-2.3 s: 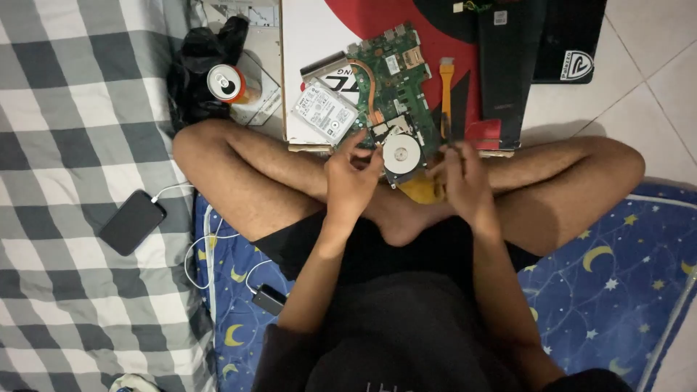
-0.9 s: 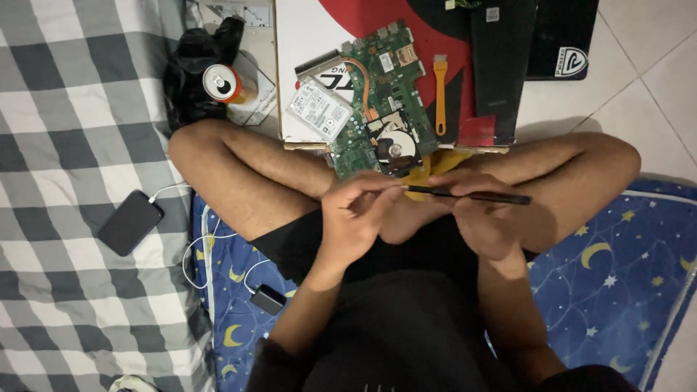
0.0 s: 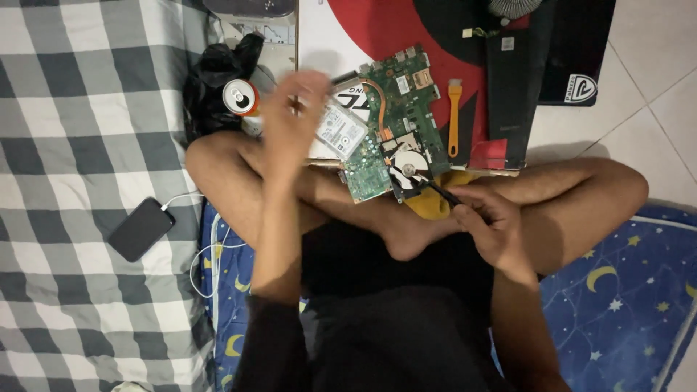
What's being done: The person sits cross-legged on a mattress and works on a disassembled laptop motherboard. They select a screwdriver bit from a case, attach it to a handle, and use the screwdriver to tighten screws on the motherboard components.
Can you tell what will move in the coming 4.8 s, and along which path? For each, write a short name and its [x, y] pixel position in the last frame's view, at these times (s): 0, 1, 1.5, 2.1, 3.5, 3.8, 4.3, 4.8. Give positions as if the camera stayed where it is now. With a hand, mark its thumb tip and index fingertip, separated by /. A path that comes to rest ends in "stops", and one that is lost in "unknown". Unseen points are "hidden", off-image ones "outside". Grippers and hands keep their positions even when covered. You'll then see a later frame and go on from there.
black precision screwdriver handle: [455, 201] [431, 203] [428, 224] hidden hidden hidden hidden hidden
black screwdriver bit case: [510, 85] [510, 85] [510, 85] [510, 85] [497, 184] [470, 206] [465, 238] [432, 246]
left hand: [322, 86]/[329, 88] [387, 185]/[408, 197] [421, 217]/[416, 246] [441, 234]/[425, 265] [471, 216]/[460, 185] [472, 216]/[465, 224] [472, 238]/[455, 245] [439, 248]/[415, 262]
right hand: [458, 207]/[453, 189] [420, 204]/[420, 199] [432, 216]/[423, 208] [442, 231]/[442, 234] [497, 208]/[514, 218] [488, 226]/[483, 238] [461, 259]/[480, 240] [431, 258]/[441, 239]

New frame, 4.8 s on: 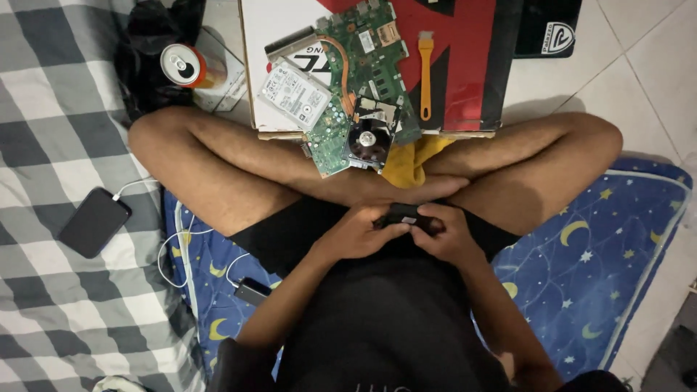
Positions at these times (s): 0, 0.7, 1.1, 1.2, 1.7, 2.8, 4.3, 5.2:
black precision screwdriver handle: hidden hidden hidden [368, 252] [350, 261] [358, 251] hidden hidden
black screwdriver bit case: [407, 219] [429, 224] [418, 227] [412, 226] [406, 218] [413, 203] stops
small silver screwdriver bit: hidden hidden hidden hidden hidden hidden [467, 144] [449, 157]
left hand: [413, 222]/[388, 239] [441, 229]/[436, 208] [433, 235]/[404, 244] [425, 233]/[388, 247] [407, 234]/[371, 243] [402, 203]/[398, 225] [403, 191]/[400, 217] [404, 200]/[406, 220]
right hand: [408, 229]/[418, 209] [440, 228]/[441, 207] [442, 216]/[438, 209] [435, 216]/[431, 214] [449, 178]/[442, 184] [485, 140]/[472, 128] [474, 133]/[474, 132] [450, 162]/[456, 147]

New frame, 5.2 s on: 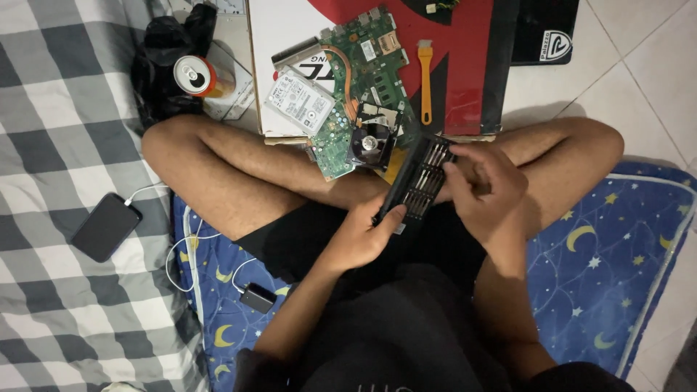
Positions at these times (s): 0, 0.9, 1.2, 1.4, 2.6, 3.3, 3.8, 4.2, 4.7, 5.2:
small silver screwdriver bit: hidden hidden hidden hidden [475, 143] [504, 145] hidden hidden hidden [481, 149]
right hand: [449, 163]/[454, 148] [429, 169]/[439, 149] [440, 161]/[440, 147] [444, 150]/[443, 141] [488, 145]/[479, 140] [527, 138]/[520, 144] [433, 176]/[432, 157] [438, 173]/[435, 158] [534, 141]/[499, 123] [514, 162]/[492, 113]

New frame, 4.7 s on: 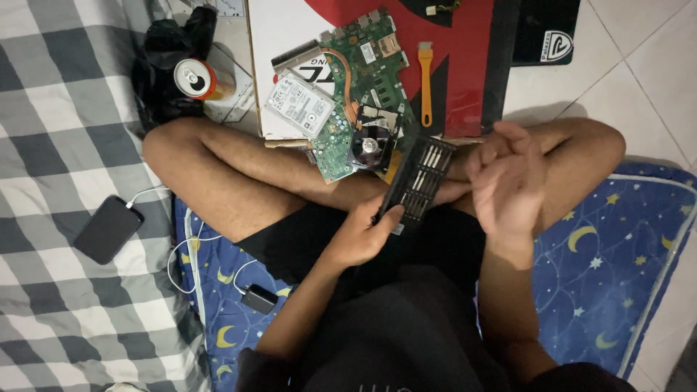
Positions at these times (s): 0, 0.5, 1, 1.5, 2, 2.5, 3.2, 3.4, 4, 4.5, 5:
black precision screwdriver handle: hidden hidden hidden hidden hidden [376, 168] hidden hidden hidden [377, 224] [379, 236]
black screwdriver bit case: [412, 200] [410, 199] [411, 198] [398, 207] [383, 232] [422, 186] [467, 96] stops
small silver screwdriver bit: hidden [481, 150] hidden hidden hidden hidden hidden hidden hidden [410, 221] [406, 234]
left hand: [401, 196]/[403, 222] [400, 198]/[406, 214] [398, 203]/[403, 215] [397, 209]/[397, 198] [386, 232]/[380, 214] [380, 175]/[374, 147] [446, 249]/[450, 249] [446, 258]/[448, 280] [412, 218]/[431, 219] [405, 218]/[421, 223] [402, 241]/[414, 246]
right hand: [535, 142]/[500, 124] [514, 162]/[493, 114] [478, 156]/[487, 145] [453, 174]/[443, 180] [435, 197]/[426, 210] [419, 189]/[424, 192] [491, 126]/[479, 104] [454, 150]/[442, 138] [423, 211]/[410, 206] [419, 218]/[409, 217] [413, 228]/[403, 228]

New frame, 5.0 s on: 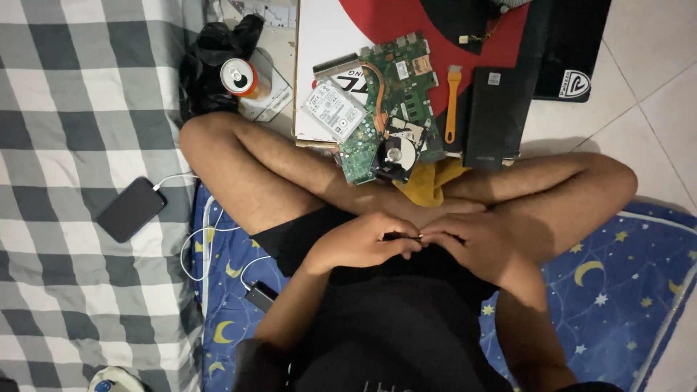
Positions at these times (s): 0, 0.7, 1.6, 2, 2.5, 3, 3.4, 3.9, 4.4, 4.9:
black precision screwdriver handle: [396, 235] [401, 228] hidden hidden hidden [489, 172] [478, 172] [482, 174] [499, 178] [505, 173]
small silver screwdriver bit: [420, 237] hidden hidden hidden hidden hidden [432, 195] [432, 197] [444, 194] [449, 191]
left hand: [418, 242]/[428, 248] [421, 238]/[425, 205] [169, 200]/[126, 211] [207, 184]/[179, 171] [400, 222]/[405, 213] [385, 208]/[389, 201] [411, 210]/[414, 205] [428, 204]/[418, 195] [441, 202]/[443, 191] [447, 196]/[447, 184]
right hand: [428, 233]/[418, 232] [426, 227]/[414, 227] [451, 176]/[444, 187] [427, 182]/[420, 184] [455, 200]/[453, 205] [492, 170]/[495, 169] [475, 170]/[469, 178] [449, 183]/[442, 187] [464, 184]/[454, 188] [483, 166]/[467, 181]

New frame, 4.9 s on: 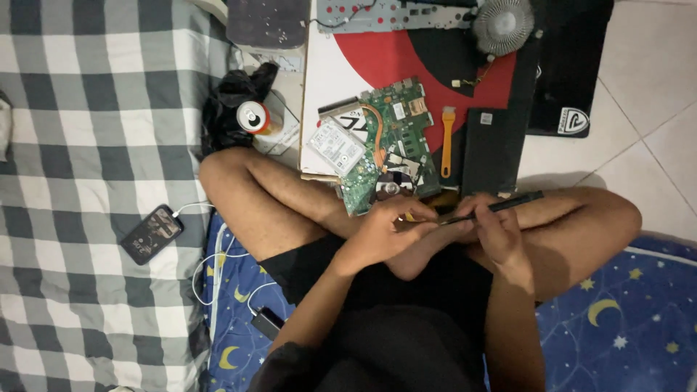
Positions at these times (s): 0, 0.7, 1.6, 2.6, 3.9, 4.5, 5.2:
black precision screwdriver handle: [497, 207] [545, 157] [531, 159] [463, 216] [431, 236] [423, 234] [435, 240]
small silver screwdriver bit: [443, 222] [489, 157] [481, 155] [409, 195] hidden [375, 214] [378, 223]
left hand: [438, 227]/[438, 215] [282, 48]/[286, 43] [275, 37]/[279, 39] [393, 188]/[398, 190] [380, 212]/[383, 216] [369, 212]/[376, 211] [367, 221]/[372, 219]
right hand: [478, 199]/[464, 213] [536, 145]/[522, 156] [518, 148]/[506, 155] [450, 204]/[432, 197] [411, 231]/[399, 211] [438, 239]/[416, 219] [458, 245]/[433, 235]

